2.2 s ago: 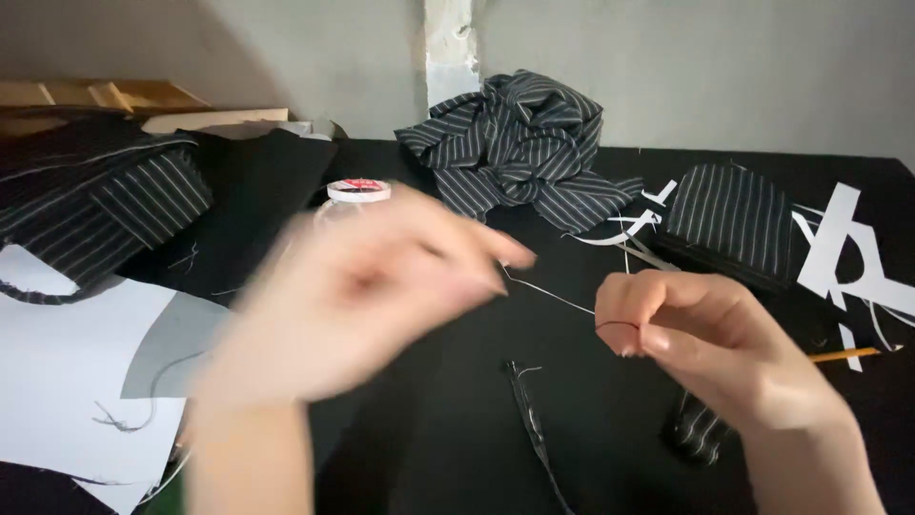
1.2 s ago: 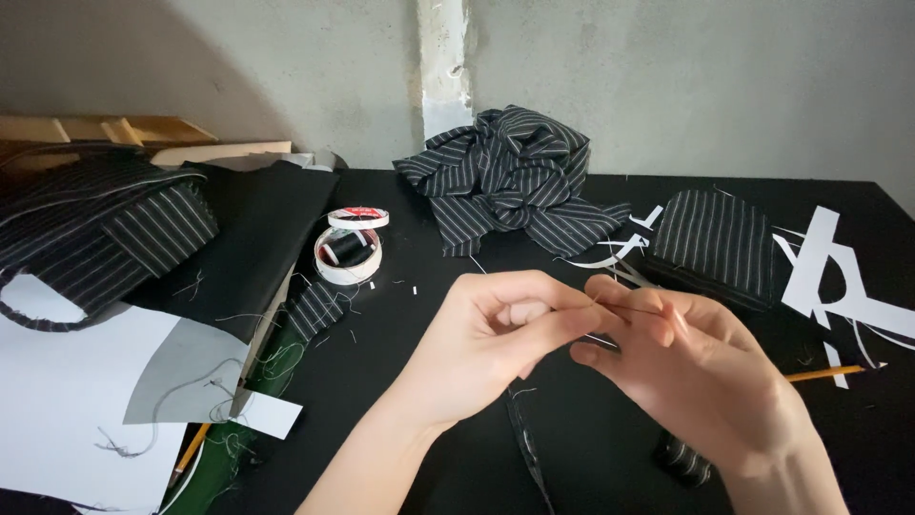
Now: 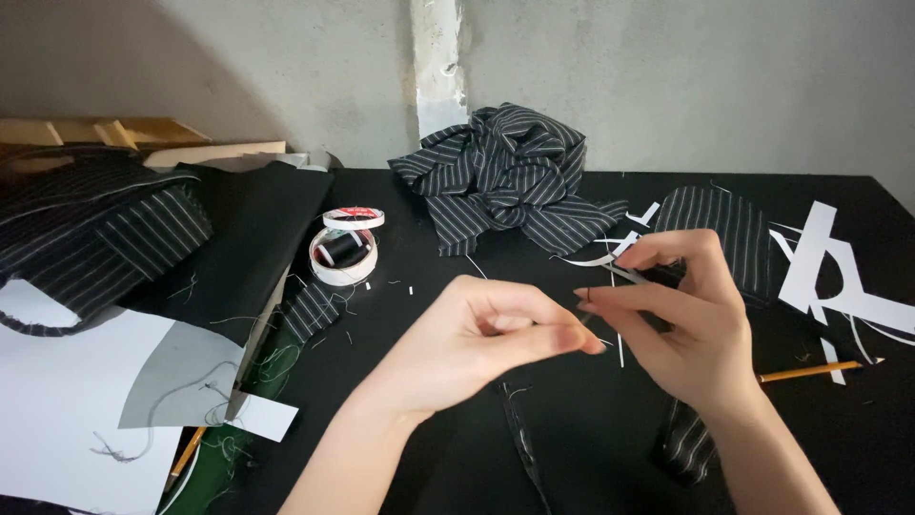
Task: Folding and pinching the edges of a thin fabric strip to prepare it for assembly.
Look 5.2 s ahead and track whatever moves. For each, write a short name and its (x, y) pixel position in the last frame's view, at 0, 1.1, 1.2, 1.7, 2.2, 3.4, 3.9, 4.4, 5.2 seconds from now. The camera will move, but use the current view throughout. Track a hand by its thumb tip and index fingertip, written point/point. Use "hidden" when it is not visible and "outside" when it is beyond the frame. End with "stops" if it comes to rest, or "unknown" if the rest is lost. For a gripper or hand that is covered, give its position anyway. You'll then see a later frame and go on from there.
thin dark pinstriped fabric strip: (530, 466) (530, 466) (530, 466) (530, 466) (530, 466) (530, 466) (530, 466) (530, 466) (509, 451)
sewing needle with black thread: (585, 315) (555, 300) (551, 298) (530, 276) (515, 264) hidden hidden hidden hidden
left hand: (582, 337)/(596, 342) (554, 320)/(568, 330) (550, 316)/(564, 328) (527, 292)/(543, 304) (516, 281)/(528, 287) (557, 302)/(586, 294) (419, 219)/(416, 223) (504, 403)/(487, 382) (529, 395)/(525, 381)
right hand: (590, 300)/(592, 296) (615, 347)/(661, 355) (620, 341)/(669, 351) (646, 311)/(691, 320) (648, 313)/(683, 325) (675, 294)/(689, 308) unknown

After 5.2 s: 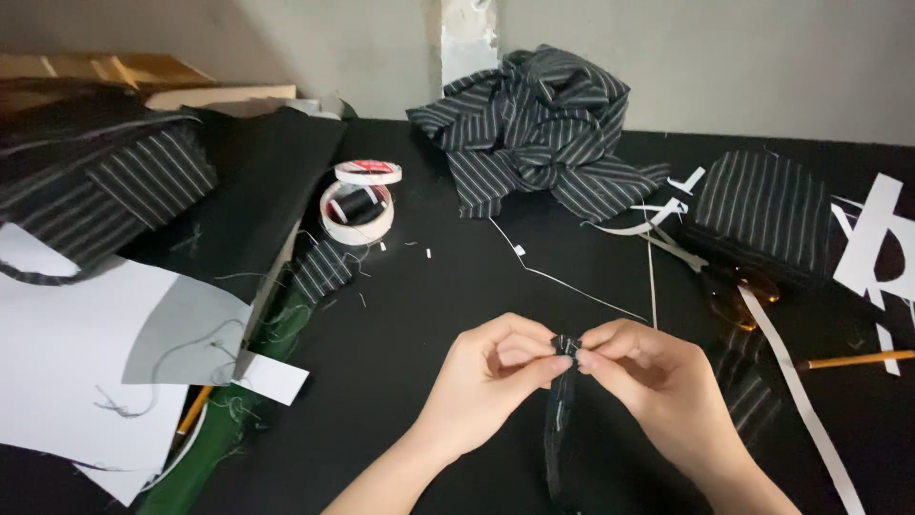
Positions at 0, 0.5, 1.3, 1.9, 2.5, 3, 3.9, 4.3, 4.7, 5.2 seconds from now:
thin dark pinstriped fabric strip: (555, 436) (557, 421) (546, 421) (545, 422) (556, 424) (560, 426) (544, 426) (578, 356) (548, 361) (544, 368)
left hand: (566, 369)/(562, 353) (576, 375)/(577, 358) (567, 359)/(567, 357) (569, 369)/(558, 354) (573, 369)/(558, 338) (576, 373)/(548, 314) (574, 370)/(561, 344) (583, 379)/(592, 380) (582, 374)/(575, 373) (577, 381)/(570, 381)
right hand: (582, 362)/(580, 373) (593, 372)/(598, 391) (590, 379)/(602, 397) (587, 377)/(597, 396) (597, 371)/(607, 395) (602, 377)/(612, 396) (596, 373)/(600, 391) (618, 364)/(628, 383) (615, 376)/(626, 399) (599, 384)/(607, 404)

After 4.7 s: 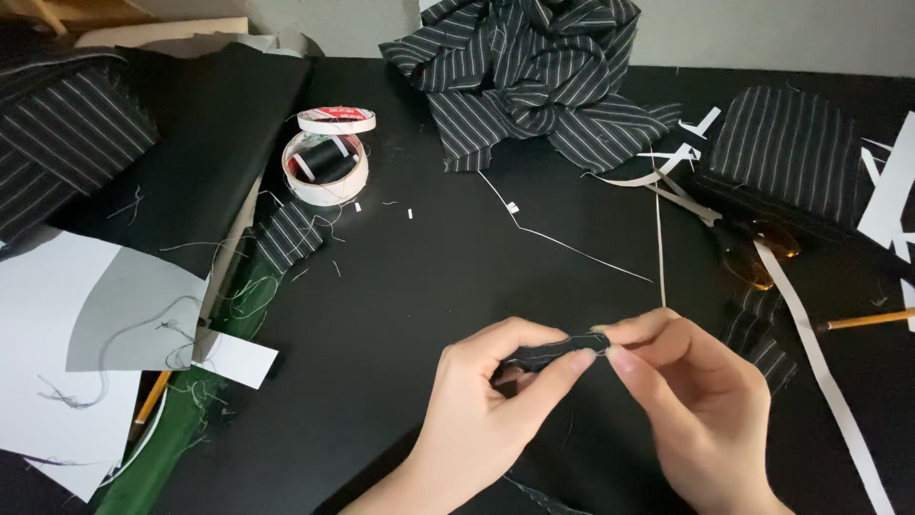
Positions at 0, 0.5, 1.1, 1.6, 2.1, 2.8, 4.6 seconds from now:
thin dark pinstriped fabric strip: (546, 353) (542, 365) (571, 363) (584, 347) (576, 351) (572, 346) (576, 423)
left hand: (585, 358)/(577, 356) (579, 367)/(571, 368) (571, 359)/(555, 380) (562, 346)/(550, 370) (560, 348)/(558, 356) (552, 342)/(549, 348) (623, 455)/(626, 450)
right hand: (622, 358)/(635, 385) (605, 370)/(613, 392) (595, 369)/(595, 374) (587, 368)/(589, 383) (588, 368)/(581, 368) (584, 377)/(583, 335) (845, 321)/(829, 278)

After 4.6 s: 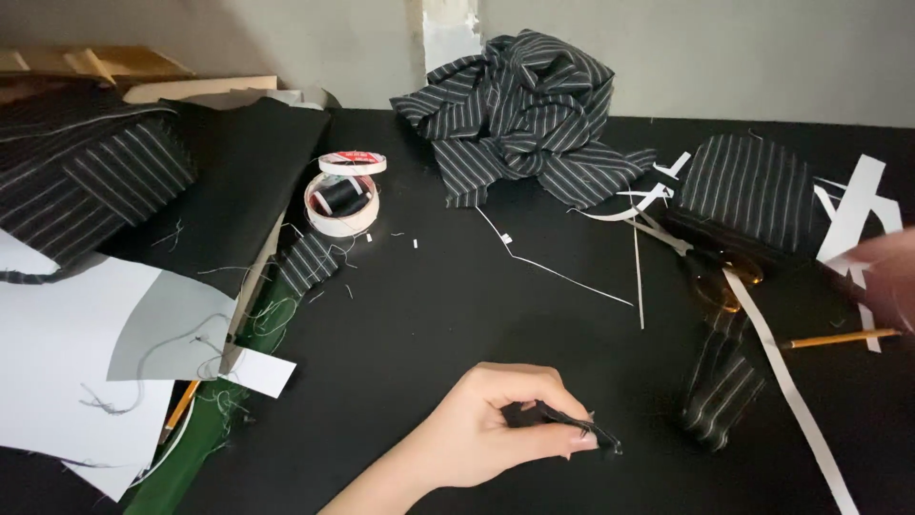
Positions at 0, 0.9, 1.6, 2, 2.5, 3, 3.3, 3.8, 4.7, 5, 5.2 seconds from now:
thin dark pinstriped fabric strip: (550, 415) (572, 425) (573, 394) (569, 392) (565, 360) (563, 377) (586, 375) (585, 396) (591, 401) (608, 418) (604, 424)
sewing needle with black thread: hidden (620, 361) (596, 347) (582, 339) (554, 341) (543, 332) (537, 328) (550, 308) hidden hidden hidden
left hand: (590, 440)/(591, 436) (572, 395)/(564, 358) (549, 351)/(554, 349) (538, 344)/(540, 345) (532, 342)/(535, 344) (522, 339)/(525, 348) (527, 341)/(531, 348) (539, 342)/(543, 350) (537, 344)/(541, 351) (558, 362)/(561, 365) (558, 366)/(562, 365)
right hand: (789, 336)/(773, 299) (591, 373)/(587, 384) (622, 348)/(575, 347) (608, 356)/(603, 374) (585, 361)/(591, 390) (566, 349)/(567, 379) (555, 340)/(554, 357) (567, 326)/(552, 325) unknown

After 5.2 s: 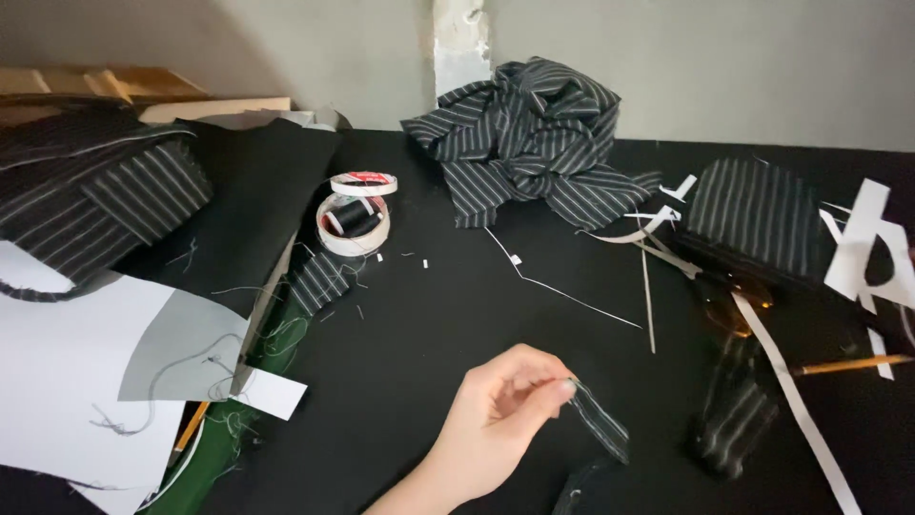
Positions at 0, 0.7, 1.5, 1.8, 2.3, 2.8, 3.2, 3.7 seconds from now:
thin dark pinstriped fabric strip: (616, 445) (569, 458) (512, 440) (516, 381) (513, 387) (517, 399) (495, 381) (506, 396)
sewing needle with black thread: hidden hidden hidden (579, 368) (582, 368) (573, 363) (554, 349) (555, 353)
left hand: (569, 386)/(573, 385) (575, 401)/(571, 402) (564, 370)/(567, 361) (564, 375)/(561, 357) (568, 373)/(559, 363) (561, 374)/(559, 372) (550, 360)/(544, 357) (571, 386)/(561, 379)

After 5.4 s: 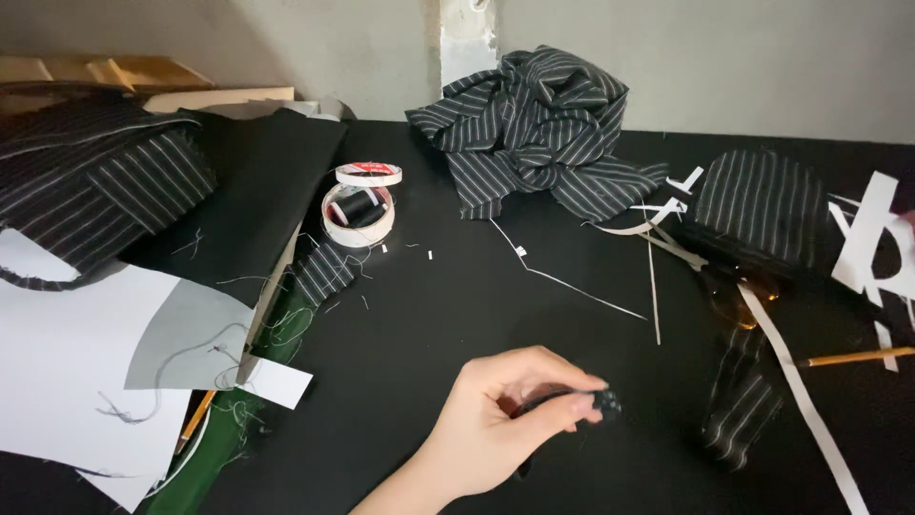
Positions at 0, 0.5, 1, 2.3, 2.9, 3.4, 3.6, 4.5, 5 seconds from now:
thin dark pinstriped fabric strip: (550, 401) (539, 410) (534, 420) (619, 420) (574, 427) (584, 368) (580, 364) (614, 385) (607, 396)
sewing needle with black thread: hidden hidden hidden hidden (580, 354) (571, 361) (567, 359) (560, 354) (561, 363)
left hand: (587, 407)/(599, 392) (581, 423)/(587, 410) (579, 436)/(561, 394) (566, 379)/(568, 364) (566, 378)/(556, 364) (559, 375)/(551, 362) (556, 371)/(550, 364) (553, 369)/(547, 365) (548, 371)/(544, 363)

